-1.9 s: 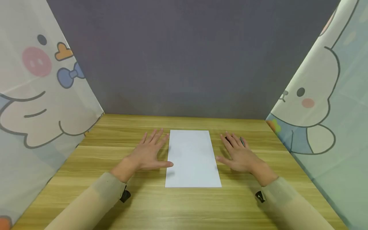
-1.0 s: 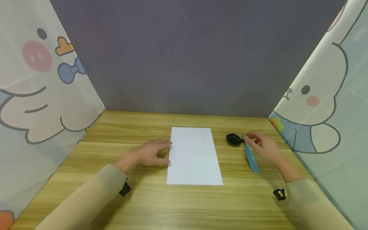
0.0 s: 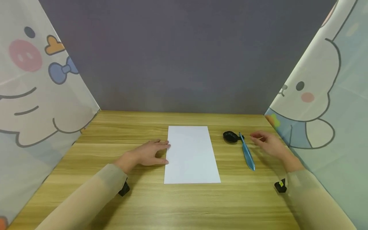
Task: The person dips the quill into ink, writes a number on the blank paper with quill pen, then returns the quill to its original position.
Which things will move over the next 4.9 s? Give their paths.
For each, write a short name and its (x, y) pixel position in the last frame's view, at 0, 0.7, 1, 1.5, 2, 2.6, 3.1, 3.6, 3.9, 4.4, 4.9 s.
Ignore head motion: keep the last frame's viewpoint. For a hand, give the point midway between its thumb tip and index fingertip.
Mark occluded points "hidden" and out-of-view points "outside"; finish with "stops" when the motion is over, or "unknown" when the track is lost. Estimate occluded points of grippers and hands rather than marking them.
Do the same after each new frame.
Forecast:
blue feather quill pen: (247, 153) (247, 153) (247, 153) (247, 155) (245, 156) (256, 139) (261, 125) (257, 120) (253, 118) (247, 118) (246, 118)
right hand: (254, 138) (248, 144) (246, 144) (245, 146) (248, 145) (253, 136) (251, 131) (246, 130) (242, 129) (240, 129) (239, 131)

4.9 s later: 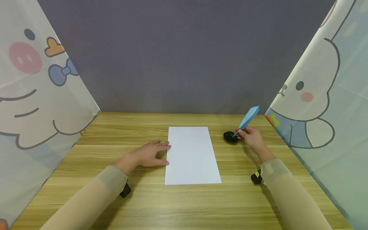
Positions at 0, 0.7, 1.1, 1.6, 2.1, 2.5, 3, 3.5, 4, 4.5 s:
blue feather quill pen: (247, 119) (242, 116) (228, 110) (215, 110) (209, 111) (206, 113) stops
right hand: (240, 131) (234, 126) (219, 121) (207, 120) (201, 121) (198, 121) stops

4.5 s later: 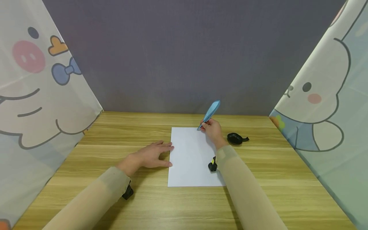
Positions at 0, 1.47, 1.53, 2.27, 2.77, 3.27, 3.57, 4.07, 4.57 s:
blue feather quill pen: (210, 114) (203, 115) (203, 115) (198, 116) (196, 117) (193, 118) (191, 119) (189, 120) (187, 122)
right hand: (202, 123) (196, 125) (196, 125) (192, 128) (190, 129) (187, 131) (185, 132) (182, 133) (181, 135)

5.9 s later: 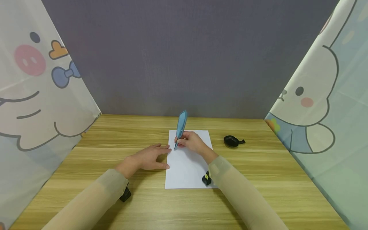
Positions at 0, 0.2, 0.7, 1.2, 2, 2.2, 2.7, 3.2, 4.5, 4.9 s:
blue feather quill pen: (181, 128) (181, 129) (180, 130) (179, 132) (179, 136) (180, 137) (182, 140) (183, 143) (193, 147) (199, 147)
right hand: (175, 142) (174, 143) (174, 146) (173, 148) (174, 152) (175, 154) (176, 158) (178, 160) (189, 167) (195, 167)

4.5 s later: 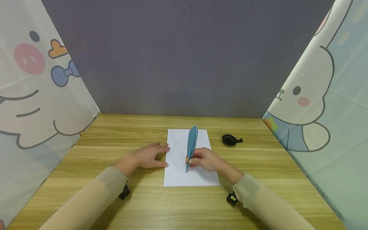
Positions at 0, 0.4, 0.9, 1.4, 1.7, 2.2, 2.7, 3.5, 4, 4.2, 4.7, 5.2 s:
blue feather quill pen: (191, 146) (197, 146) (204, 146) (209, 144) (210, 144) (213, 141) (214, 136) (213, 131) (212, 127) (210, 126) (207, 125) (204, 123)
right hand: (187, 165) (193, 165) (200, 164) (205, 162) (207, 161) (210, 158) (211, 152) (210, 145) (208, 142) (207, 140) (204, 137) (201, 136)

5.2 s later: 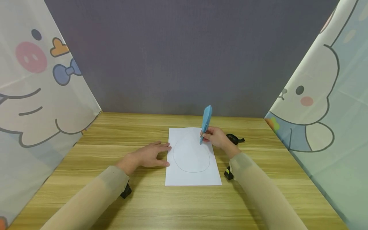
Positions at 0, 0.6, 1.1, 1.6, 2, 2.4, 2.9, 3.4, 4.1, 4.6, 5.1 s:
blue feather quill pen: (206, 123) (200, 122) (194, 122) (190, 122) (186, 123) (182, 124) (179, 125) (178, 125) (177, 126) (180, 123) (204, 117)
right hand: (202, 135) (196, 135) (190, 135) (186, 136) (182, 137) (178, 138) (175, 139) (174, 140) (173, 140) (175, 137) (197, 130)

